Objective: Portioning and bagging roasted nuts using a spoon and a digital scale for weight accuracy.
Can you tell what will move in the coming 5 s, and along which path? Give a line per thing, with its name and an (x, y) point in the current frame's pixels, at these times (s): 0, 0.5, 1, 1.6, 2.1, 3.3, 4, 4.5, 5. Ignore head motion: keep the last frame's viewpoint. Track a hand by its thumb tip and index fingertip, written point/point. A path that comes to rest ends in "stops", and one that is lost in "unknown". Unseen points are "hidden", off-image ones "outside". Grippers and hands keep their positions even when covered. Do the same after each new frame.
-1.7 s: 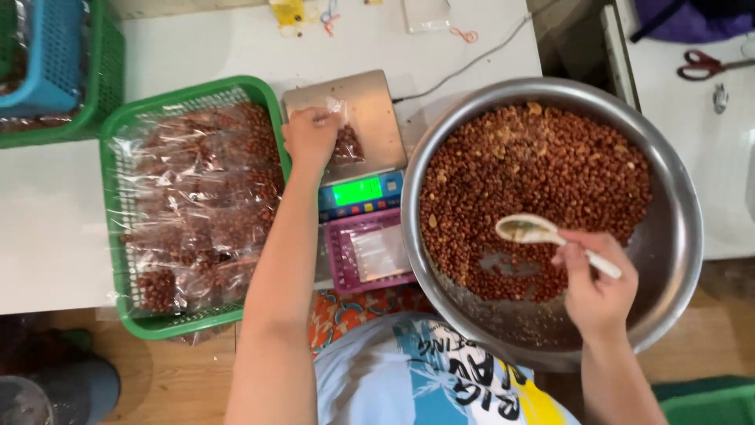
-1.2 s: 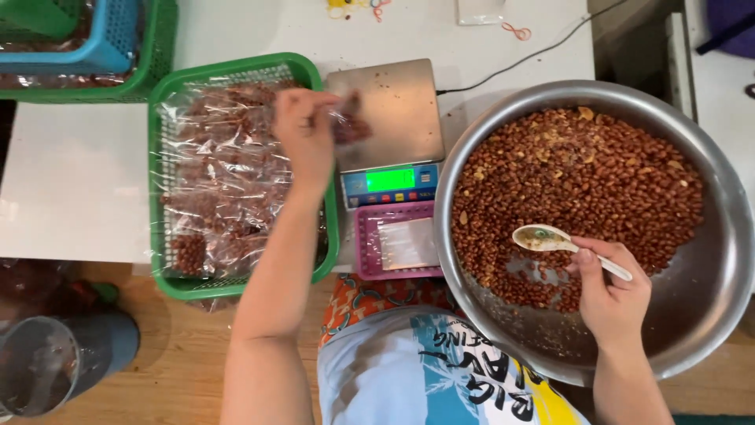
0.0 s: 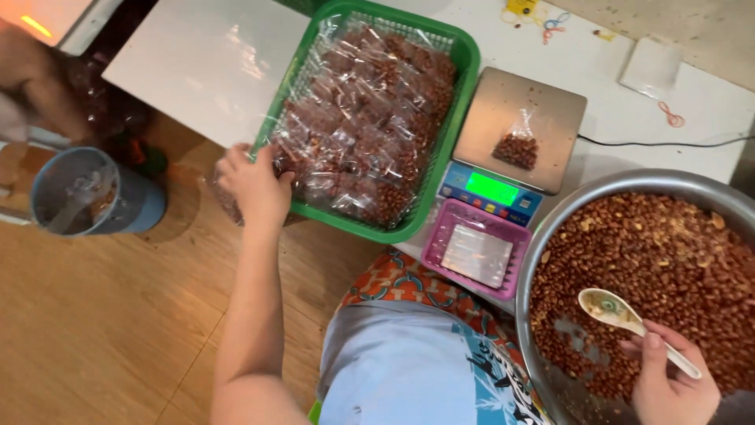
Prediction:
white plastic spoon: (635, 326) (604, 338) (608, 292) (708, 356) (745, 364) (637, 360) (621, 359) (612, 366) (606, 367)
small clear bag of nuts: (517, 145) (517, 145) (517, 145) (517, 145) (517, 145) (590, 303) (582, 312) (573, 317) (571, 320)
small clear bag of nuts: hidden hidden hidden (599, 297) (627, 288) (522, 149) stops
left hand: (290, 175)/(274, 150) (479, 243)/(490, 227) (489, 230)/(491, 236) (591, 292)/(582, 290) (632, 282)/(634, 291) (614, 312)/(629, 287) (594, 316)/(619, 295) (612, 312)/(604, 316) (622, 316)/(602, 314)
right hand: (655, 326)/(651, 324) (611, 326)/(607, 352) (632, 292)/(614, 287) (748, 371)/(720, 358) (748, 390)/(740, 375) (635, 346)/(634, 329) (623, 348)/(621, 323) (614, 353)/(605, 328) (611, 354)/(607, 321)

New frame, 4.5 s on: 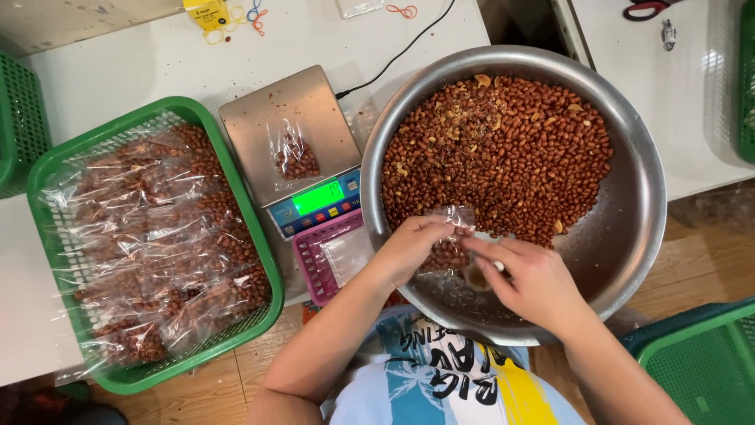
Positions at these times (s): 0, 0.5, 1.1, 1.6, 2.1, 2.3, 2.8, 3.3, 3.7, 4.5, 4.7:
white plastic spoon: (486, 270) (485, 273) (500, 251) (489, 252) (465, 237) (500, 222) (455, 219) (466, 205) (481, 217) (501, 219) (489, 230)
small clear bag of nuts: (447, 244) (449, 247) (337, 178) (298, 163) stops
small clear bag of nuts: (294, 156) (294, 156) (294, 156) (176, 137) (157, 325) (161, 331) stops
small clear bag of nuts: hidden hidden hidden hidden hidden hidden hidden hidden (331, 248) (418, 244) (435, 240)
left hand: (460, 224)/(465, 224) (467, 223)/(465, 222) (362, 170)/(350, 173) (166, 165)/(183, 143) (169, 326)/(135, 332) (176, 311)/(143, 323) (356, 254)/(344, 239) (344, 246)/(347, 247) (325, 243)/(329, 247) (402, 236)/(392, 243) (427, 229)/(423, 230)
right hand: (480, 259)/(462, 243) (482, 259)/(461, 236) (504, 241)/(495, 212) (491, 243)/(486, 218) (475, 241)/(468, 232) (497, 218)/(514, 219) (454, 201)/(458, 215) (478, 189)/(468, 195) (494, 203)/(483, 209) (519, 210)/(503, 210) (497, 223)/(484, 221)

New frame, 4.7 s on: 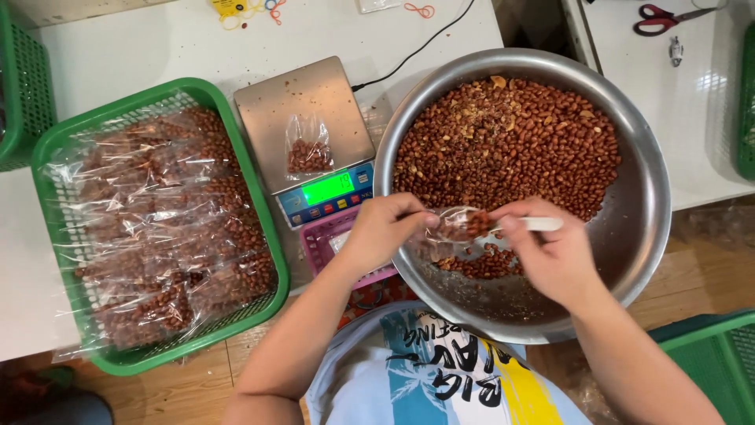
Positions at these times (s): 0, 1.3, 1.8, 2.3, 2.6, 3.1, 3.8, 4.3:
white plastic spoon: (498, 224) (522, 222) (506, 190) (483, 212) (473, 220) (474, 198) (517, 198) (546, 191)
small clear bag of nuts: (308, 152) (254, 119) (165, 307) (186, 301) stops
small clear bag of nuts: (441, 234) (323, 143) stops
small clear bag of nuts: hidden hidden hidden hidden hidden (325, 231) (423, 226) (439, 215)
left hand: (435, 221)/(430, 222) (247, 120)/(251, 103) (181, 312)/(152, 310) (290, 261)/(293, 250) (354, 238)/(353, 223) (304, 223)/(317, 227) (402, 230)/(397, 234) (422, 202)/(430, 202)
right hand: (507, 217)/(493, 216) (537, 224)/(530, 221) (506, 186)/(509, 179) (485, 207)/(491, 206) (469, 203)/(482, 233) (490, 182)/(478, 190) (540, 189)/(521, 192) (572, 177)/(555, 185)

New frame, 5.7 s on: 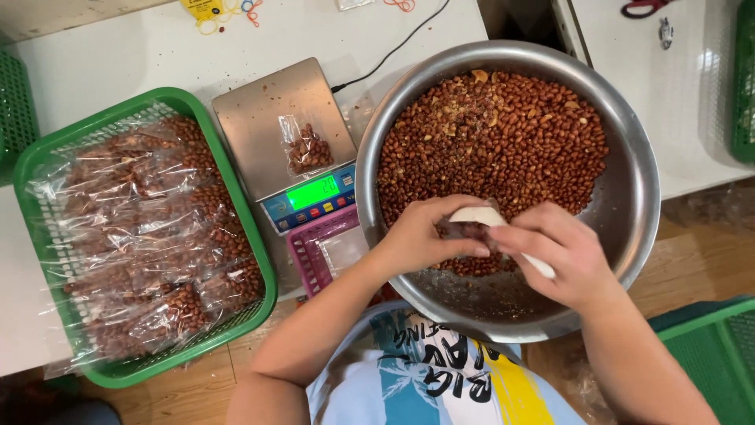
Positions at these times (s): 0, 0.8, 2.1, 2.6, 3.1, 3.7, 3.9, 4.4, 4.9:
white plastic spoon: (500, 227) (485, 225) (481, 269) (490, 263) (500, 254) (459, 227) (460, 216) (450, 213) (496, 215)
small clear bag of nuts: (307, 149) (307, 149) (453, 237) (447, 258) (290, 126) (271, 164) stops
small clear bag of nuts: (462, 234) (269, 108) (288, 144) (288, 144) (288, 144) (285, 108) (290, 105) (365, 136) (395, 177)
left hand: (490, 254)/(490, 205) (295, 109)/(266, 92) (444, 242)/(465, 199) (465, 232)/(476, 227) (298, 123)/(317, 126) (298, 99)/(289, 97) (276, 82)/(281, 87) (375, 170)/(341, 121) (403, 201)/(390, 150)
right hand: (505, 245)/(488, 234) (498, 236)/(488, 231) (476, 256)/(462, 245) (492, 256)/(467, 225) (500, 247)/(494, 208) (464, 231)/(456, 224) (464, 220)/(459, 209) (456, 209)/(450, 205) (509, 208)/(500, 209)

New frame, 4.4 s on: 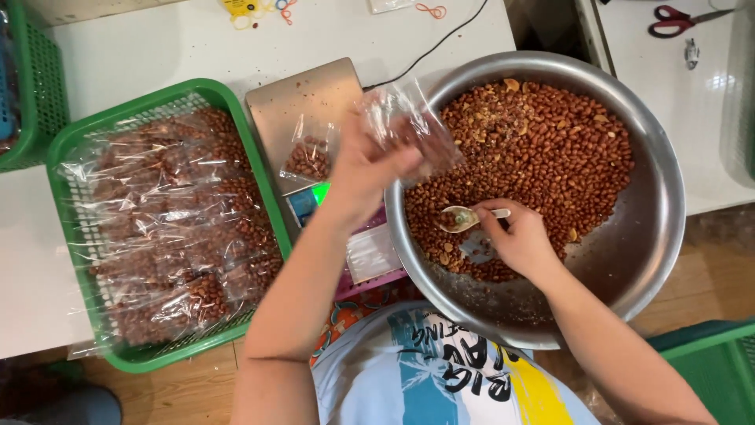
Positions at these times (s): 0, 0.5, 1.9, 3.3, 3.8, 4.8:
white plastic spoon: (474, 216) (520, 220) (524, 219) (503, 230) (475, 196) (509, 229)
small clear bag of nuts: (309, 156) (309, 156) (287, 122) (229, 284) stops
small clear bag of nuts: (413, 132) (431, 176) (332, 135) stops
left hand: (414, 167)/(382, 117) (435, 200)/(425, 149) (267, 105)/(275, 86) (379, 236)/(370, 225) (371, 241)/(370, 240) (492, 257)/(486, 206)
right hand: (481, 212)/(474, 207) (534, 214)/(525, 215) (539, 229)/(533, 219) (498, 215)/(503, 227) (481, 184)/(471, 187) (506, 248)/(498, 239)

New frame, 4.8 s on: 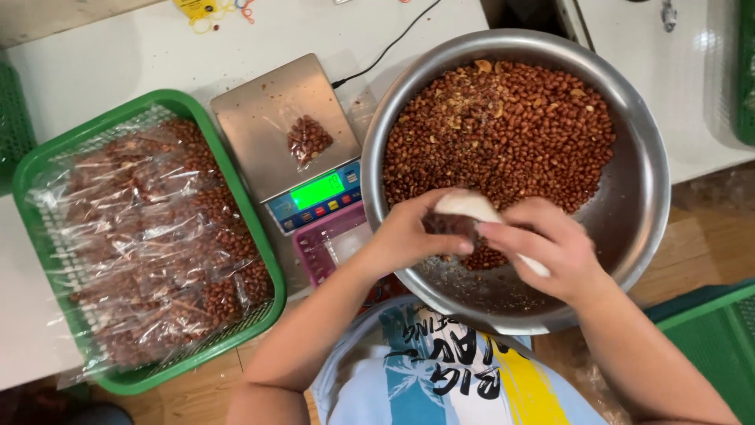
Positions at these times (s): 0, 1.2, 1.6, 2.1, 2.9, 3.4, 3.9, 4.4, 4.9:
white plastic spoon: (493, 220) (483, 195) (481, 205) (453, 205) (498, 193) (485, 210) (547, 198) (498, 218) (480, 234)
small clear bag of nuts: (307, 138) (227, 289) hidden hidden hidden hidden hidden hidden hidden
small clear bag of nuts: (451, 227) (307, 142) (307, 142) (307, 142) (307, 142) (307, 142) (307, 142) (307, 142) (426, 186)
small clear bag of nuts: hidden hidden hidden hidden (384, 218) (450, 230) (443, 201) (272, 109) (303, 145)
left hand: (477, 251)/(468, 197) (236, 297)/(218, 282) (292, 273)/(275, 260) (366, 233)/(357, 225) (378, 220)/(373, 215) (452, 245)/(459, 217) (448, 209)/(448, 196) (281, 105)/(268, 89) (419, 183)/(411, 160)
right hand: (491, 240)/(482, 231) (497, 198)/(495, 190) (473, 198)/(503, 209) (449, 189)/(456, 201) (521, 175)/(503, 180) (497, 211)/(482, 212) (591, 247)/(563, 230) (512, 234)/(505, 228) (480, 232)/(482, 230)

